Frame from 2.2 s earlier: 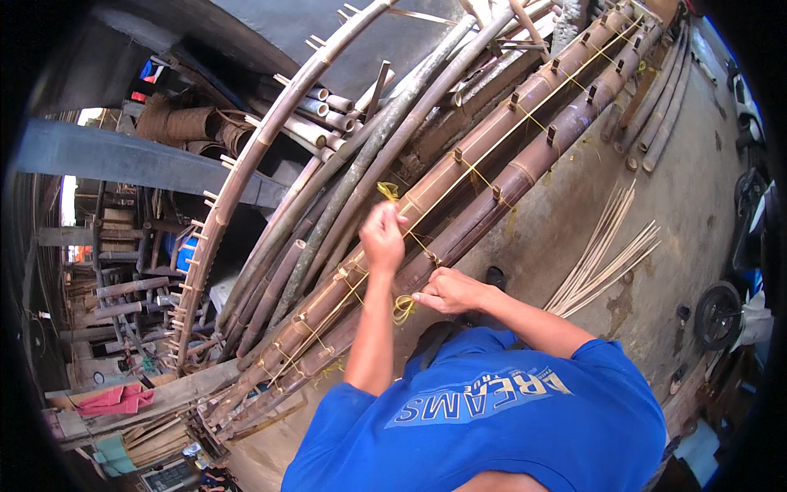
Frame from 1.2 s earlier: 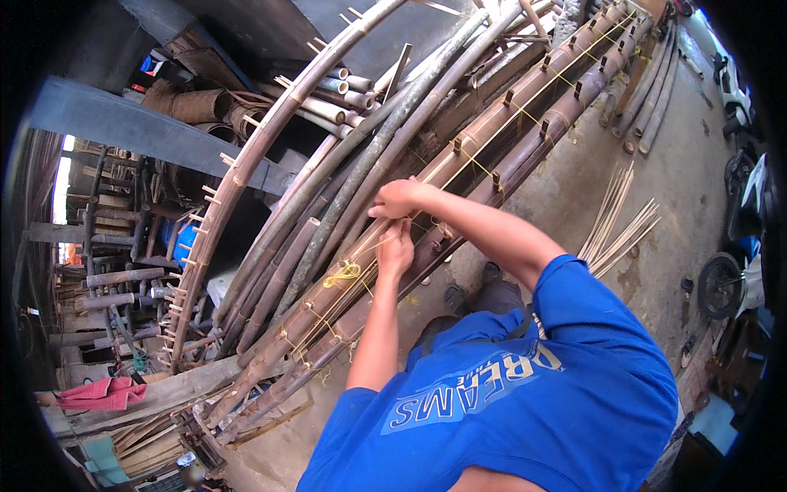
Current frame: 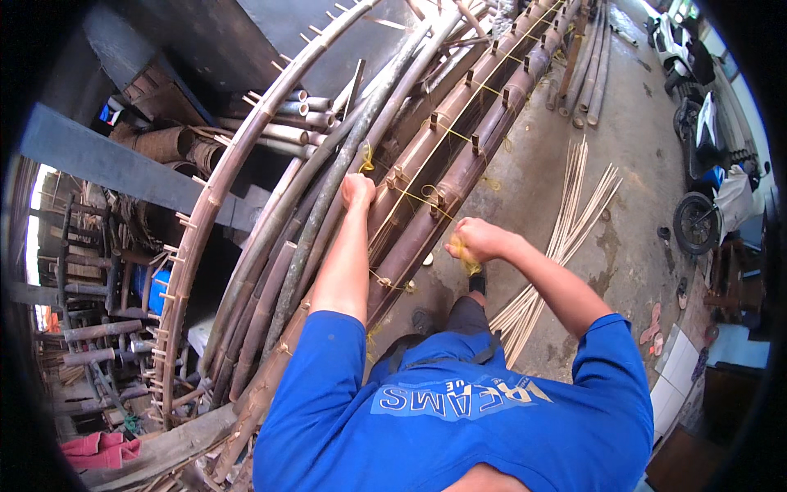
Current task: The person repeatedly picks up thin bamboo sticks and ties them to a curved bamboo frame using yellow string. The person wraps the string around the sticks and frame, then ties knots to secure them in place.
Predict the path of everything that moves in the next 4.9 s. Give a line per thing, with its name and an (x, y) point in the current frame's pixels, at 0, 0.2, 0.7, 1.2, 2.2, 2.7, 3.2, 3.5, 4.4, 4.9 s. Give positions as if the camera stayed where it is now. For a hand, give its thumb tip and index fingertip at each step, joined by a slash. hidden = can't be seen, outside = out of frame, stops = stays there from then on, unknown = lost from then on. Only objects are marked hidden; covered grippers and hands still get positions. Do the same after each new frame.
yellow string bundle: (365, 157) (373, 184) (374, 188) (374, 188) hidden hidden hidden hidden hidden hidden
yellow string bundle: (464, 252) (431, 243) hidden hidden hidden hidden hidden hidden hidden hidden
yellow string bundle: hidden hidden hidden (279, 291) (429, 313) hidden hidden hidden hidden hidden
yellow string bundle: hidden hidden hidden hidden hidden (287, 361) (289, 357) (284, 283) (305, 290) (305, 290)
yellow string bundle: hidden hidden hidden hidden hidden hidden (253, 309) (349, 369) hidden hidden
left hand: (361, 175)/(360, 181) (359, 175)/(358, 180) (332, 205)/(328, 208) (364, 268)/(362, 263) (314, 239)/(310, 237) (340, 317)/(337, 310) (332, 321)/(335, 317) (300, 296)/(308, 295) (315, 359)/(314, 353) (307, 355)/(313, 349)
right hand: (448, 249)/(460, 248) (457, 231)/(467, 232) (436, 284)/(432, 271) (309, 253)/(318, 259) (385, 345)/(382, 337) (286, 344)/(303, 352) (298, 340)/(313, 344) (359, 368)/(375, 366) (324, 356)/(318, 362) (271, 342)/(278, 329)

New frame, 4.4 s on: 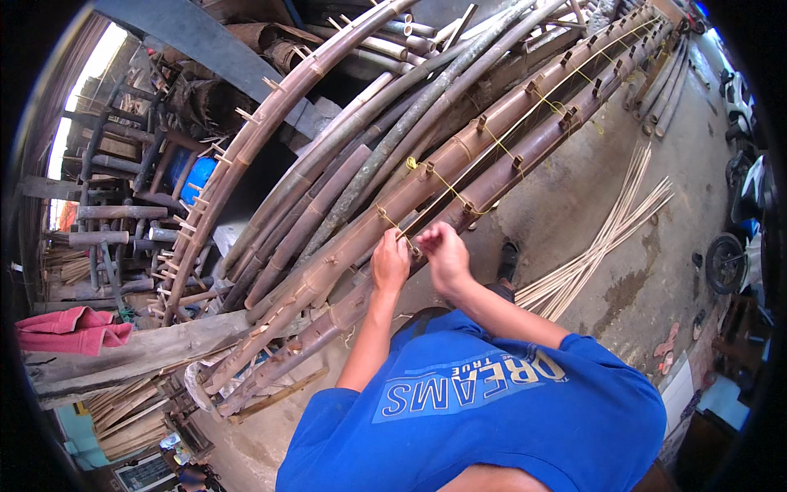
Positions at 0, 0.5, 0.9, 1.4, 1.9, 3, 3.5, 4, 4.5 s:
thin bamboo stick: hidden hidden hidden hidden hidden (670, 214) (702, 65) (574, 57) (648, 25)
yellow string bundle: hidden (306, 186) (457, 325) hidden hidden hidden hidden hidden hidden
left hand: (402, 242)/(401, 236) (396, 233)/(400, 231) (397, 239)/(402, 237) (357, 191)/(352, 197) (590, 191)/(586, 188) (582, 261)/(573, 261) (646, 126)/(640, 120) (541, 92)/(528, 102) (636, 28)/(626, 24)
right hand: (426, 230)/(416, 237) (355, 213)/(364, 202) (409, 302)/(421, 300) (427, 292)/(433, 297) (575, 233)/(567, 235) (648, 245)/(645, 248) (689, 76)/(683, 76) (607, 69)/(597, 75) (673, 84)/(667, 88)

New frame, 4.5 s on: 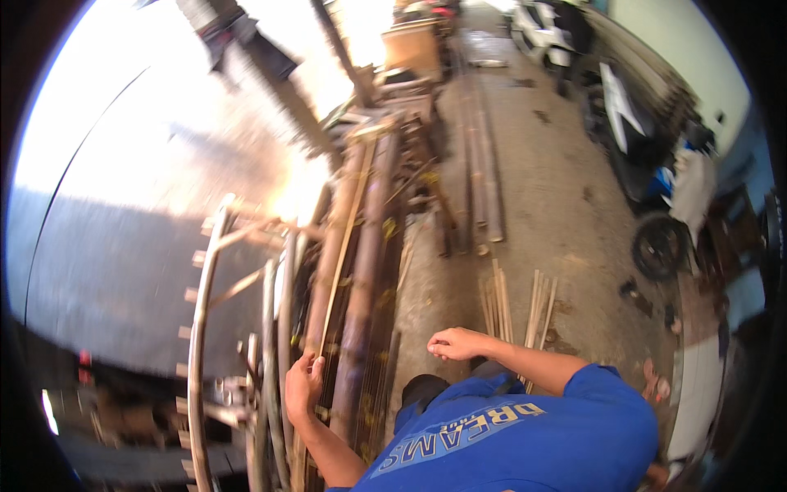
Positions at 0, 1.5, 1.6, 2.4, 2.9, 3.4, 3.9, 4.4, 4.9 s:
thin bamboo stick: (322, 344) (333, 232) (330, 242) (329, 233) (325, 241) (339, 185) (341, 172) (330, 239) (323, 311)
yellow string bundle: hidden hidden hidden (323, 189) (412, 192) hidden hidden hidden hidden
yellow string bundle: hidden hidden hidden (342, 198) (331, 182) (333, 151) hidden hidden hidden
yellow string bundle: hidden hidden hidden hidden hidden (351, 122) (405, 167) (422, 147) hidden
yellow string bundle: hidden hidden hidden hidden hidden hidden hidden (321, 144) (333, 155)
left hand: (320, 361)/(311, 357) (355, 197)/(354, 199) (356, 202)/(355, 204) (361, 193)/(362, 195) (331, 203)/(333, 207) (373, 163)/(371, 168) (367, 152)/(370, 155) (325, 167)/(321, 172) (355, 247)/(352, 250)
right hand: (429, 352)/(429, 352) (395, 194)/(397, 202) (392, 197)/(394, 207) (351, 184)/(357, 189) (399, 186)/(404, 188) (354, 142)/(355, 148) (406, 152)/(414, 153) (408, 176)/(396, 176) (354, 218)/(356, 230)

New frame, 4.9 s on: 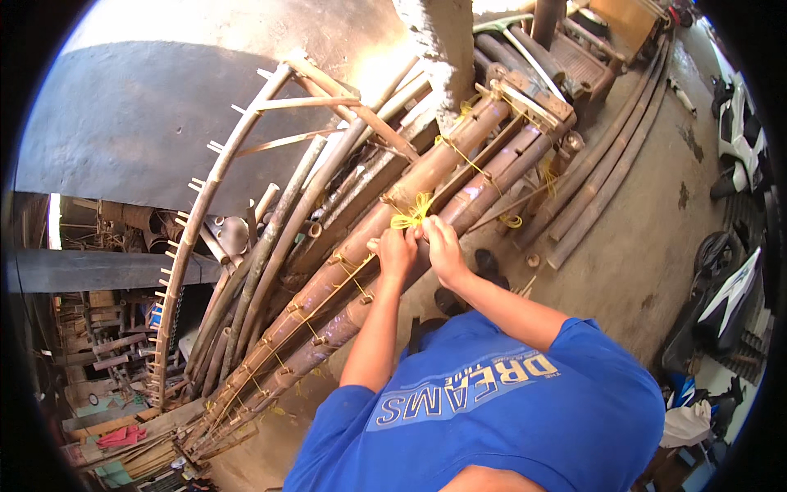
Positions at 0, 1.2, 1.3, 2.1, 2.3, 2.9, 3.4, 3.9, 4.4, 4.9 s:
thin bamboo stick: (322, 305) (277, 357) (277, 357) (274, 351) (276, 346) (249, 372) (277, 343) (271, 349) (271, 349) (266, 355)
yellow string bundle: (412, 215) (391, 173) (380, 182) hidden hidden hidden hidden hidden hidden hidden
yellow string bundle: hidden hidden hidden (302, 242) (374, 369) hidden hidden hidden hidden hidden
yellow string bundle: hidden hidden hidden hidden hidden hidden (258, 335) (272, 267) (333, 253) hidden
left hand: (411, 230)/(405, 228) (367, 177)/(370, 179) (369, 179)/(371, 182) (350, 270)/(356, 268) (349, 268)/(353, 269) (296, 259)/(295, 254) (315, 306)/(321, 301) (281, 279)/(291, 275) (274, 324)/(274, 317) (280, 338)/(286, 332)
right hand: (426, 223)/(418, 237) (423, 304)/(427, 298) (420, 310)/(420, 301) (309, 272)/(328, 285) (368, 343)/(389, 342) (351, 363)/(345, 351) (277, 289)/(295, 280) (326, 366)/(340, 367) (312, 368)/(306, 367) (238, 342)/(252, 350)

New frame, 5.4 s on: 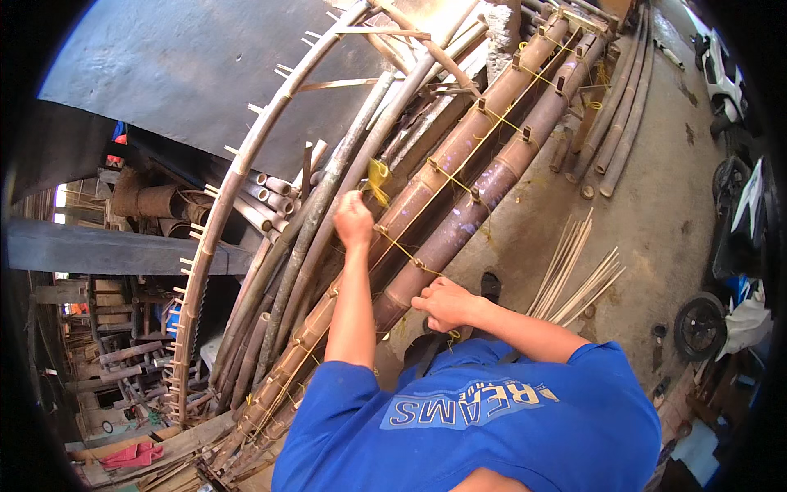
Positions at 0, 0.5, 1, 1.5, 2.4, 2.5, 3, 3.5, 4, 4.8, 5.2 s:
thin bamboo stick: (375, 262) (315, 347) (360, 282) (346, 299) (349, 298) (336, 320) (331, 324) (307, 354) (305, 358) (284, 383) (284, 383)
yellow string bundle: hidden hidden hidden hidden (283, 390) (283, 390) (299, 300) hidden hidden hidden hidden
yellow string bundle: hidden hidden hidden hidden (277, 339) (322, 406) (333, 401) hidden hidden hidden hidden
yellow string bundle: hidden hidden hidden hidden hidden hidden hidden (328, 411) (300, 436) hidden hidden
yellow string bundle: hidden (415, 304) (306, 356) (332, 268) hidden hidden hidden hidden hidden hidden hidden
left hand: (358, 196)/(362, 196) (351, 298)/(347, 291) (350, 293)/(353, 289) (323, 251)/(325, 250) (314, 339)/(317, 333) (315, 339)/(316, 334) (295, 295)/(300, 295) (298, 376)/(291, 369) (289, 374)/(294, 370) (261, 383)/(262, 375) (281, 398)/(280, 391)
right hand: (432, 320)/(423, 309) (372, 309)/(365, 318) (331, 338)/(348, 342) (379, 361)/(384, 355) (278, 351)/(295, 355) (314, 389)/(332, 388) (344, 403)/(343, 391) (278, 401)/(277, 407) (290, 417)/(301, 412) (301, 435)/(299, 429) (227, 420)/(239, 415)

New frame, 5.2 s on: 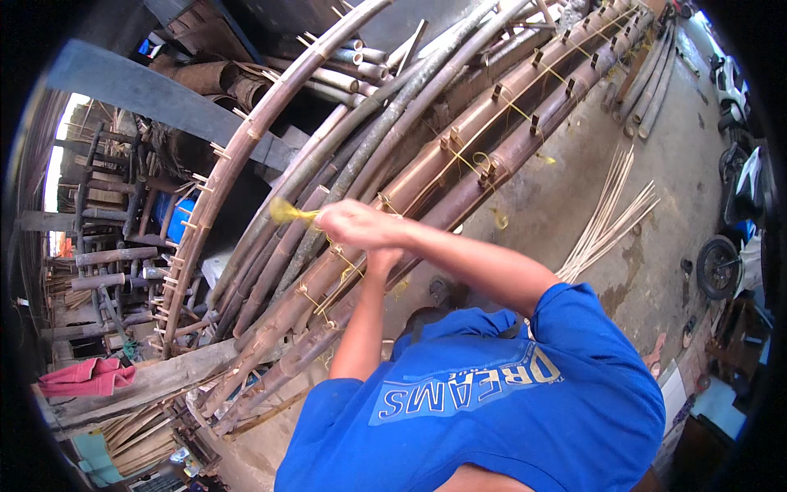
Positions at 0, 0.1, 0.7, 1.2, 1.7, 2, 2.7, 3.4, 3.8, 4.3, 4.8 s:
yellow string bundle: (290, 213) (336, 210) hidden hidden hidden hidden hidden hidden hidden hidden hidden
yellow string bundle: hidden hidden (366, 212) (366, 212) (379, 167) hidden hidden hidden hidden hidden hidden
yellow string bundle: hidden hidden hidden (413, 306) (414, 290) hidden hidden hidden hidden hidden hidden
yellow string bundle: hidden hidden hidden hidden hidden hidden hidden hidden hidden (277, 342) (309, 252)
yellow string bundle: hidden hidden hidden hidden hidden hidden hidden hidden (365, 284) (254, 283) (373, 312)
left hand: (403, 222)/(399, 215) (399, 220)/(398, 216) (400, 218)/(401, 219) (403, 221)/(404, 221) (366, 169)/(368, 168) (338, 218)/(334, 213) (360, 268)/(362, 264) (319, 226)/(318, 222) (335, 307)/(329, 298) (325, 303)/(329, 299) (304, 246)/(305, 247)
right hand: (330, 220)/(341, 231) (330, 223)/(359, 213) (349, 191)/(373, 182) (421, 274)/(435, 271) (432, 289)/(441, 287) (409, 306)/(400, 291) (322, 269)/(336, 280) (360, 331)/(367, 321) (311, 307)/(307, 314) (324, 350)/(339, 347) (418, 331)/(416, 349)

